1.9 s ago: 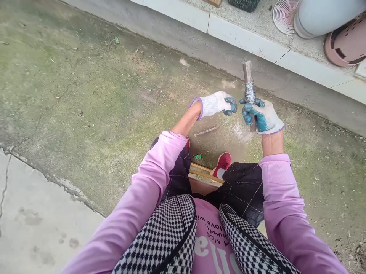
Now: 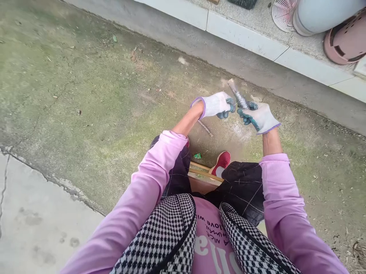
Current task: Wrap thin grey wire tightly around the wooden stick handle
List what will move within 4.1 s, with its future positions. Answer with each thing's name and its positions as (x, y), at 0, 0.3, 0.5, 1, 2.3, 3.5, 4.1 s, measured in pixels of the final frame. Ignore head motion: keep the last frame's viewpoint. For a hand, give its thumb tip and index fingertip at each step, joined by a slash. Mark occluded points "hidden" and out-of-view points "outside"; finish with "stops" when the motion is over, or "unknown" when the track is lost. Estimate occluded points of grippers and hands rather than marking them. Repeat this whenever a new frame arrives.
thick wooden stick wrapped in grey wire: (242, 101) (257, 93) (241, 114) (243, 103) (236, 113) (237, 111) (235, 113)
thin wooden stick wire spool: hidden (207, 124) (214, 123) (204, 123) (204, 123) (216, 124) (200, 118)
right hand: (235, 112)/(240, 110) (245, 106)/(245, 102) (236, 127)/(234, 122) (236, 112)/(242, 109) (236, 121)/(240, 119) (236, 120)/(239, 121) (235, 122)/(238, 122)

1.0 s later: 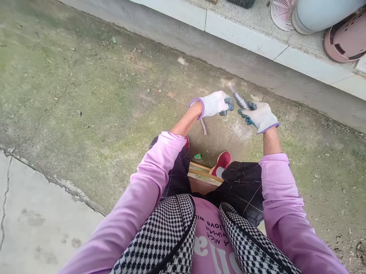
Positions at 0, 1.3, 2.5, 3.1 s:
thick wooden stick wrapped in grey wire: (242, 103) (236, 113) (237, 111) (234, 113)
thin wooden stick wire spool: (203, 123) (204, 123) (215, 124) (199, 118)
left hand: (225, 110)/(234, 112) (223, 105)/(227, 108) (223, 104)/(225, 109) (221, 97)/(223, 103)
right hand: (236, 111)/(241, 109) (235, 121)/(240, 119) (236, 120)/(238, 121) (235, 121)/(238, 122)

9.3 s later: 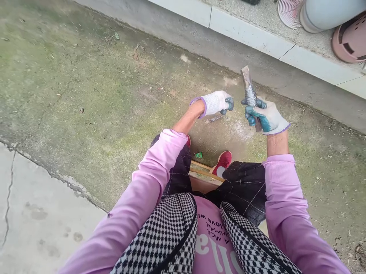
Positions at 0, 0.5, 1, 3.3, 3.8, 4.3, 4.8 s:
thick wooden stick wrapped in grey wire: (251, 97) (236, 120) (238, 111) (239, 111) (241, 111) (231, 122) (235, 116)
right hand: (241, 111)/(242, 107) (233, 134)/(232, 129) (237, 120)/(240, 120) (235, 118)/(240, 118) (236, 124)/(234, 118) (231, 132)/(234, 129) (237, 126)/(241, 126)

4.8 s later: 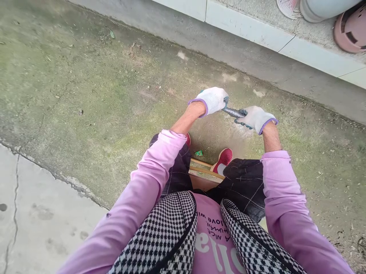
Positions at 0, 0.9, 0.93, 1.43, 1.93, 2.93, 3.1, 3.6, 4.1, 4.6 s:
thick wooden stick wrapped in grey wire: (234, 113) (237, 117) (235, 119) (244, 106) (243, 107) (241, 109) (244, 101) (234, 117) (240, 108) (252, 92)
left hand: (221, 106)/(223, 107) (224, 103)/(227, 106) (224, 104)/(226, 107) (229, 105)/(235, 106) (228, 104)/(229, 107) unknown
right hand: (236, 122)/(240, 122) (235, 130)/(234, 125) (234, 131)/(233, 128) (243, 115)/(245, 116) unknown

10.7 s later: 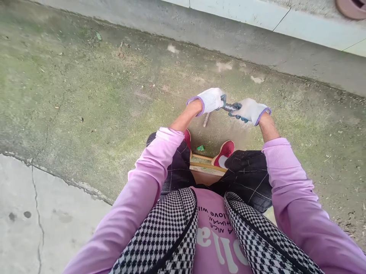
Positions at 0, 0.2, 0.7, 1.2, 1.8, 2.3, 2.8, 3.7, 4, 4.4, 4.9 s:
thick wooden stick wrapped in grey wire: (230, 107) (230, 102) (234, 93) (220, 129) (217, 113) (216, 118) (217, 119) (229, 117) (236, 115) (238, 117) (218, 150)
thin wooden stick wire spool: (206, 119) (208, 115) (211, 117) (208, 148) (203, 153) hidden hidden (203, 147) (208, 146) (197, 152) hidden
left hand: (219, 106)/(220, 109) (218, 101)/(219, 105) (226, 100)/(227, 99) (217, 134)/(214, 130) (222, 121)/(215, 113) unknown
right hand: (229, 116)/(232, 116) (229, 112)/(233, 113) (229, 104)/(233, 103) (214, 135)/(214, 137) (213, 127)/(214, 118) (212, 129)/(215, 122) (214, 128)/(217, 119) (228, 128)/(229, 118) (234, 127)/(235, 116) (233, 129)/(235, 120) (222, 158)/(226, 155)

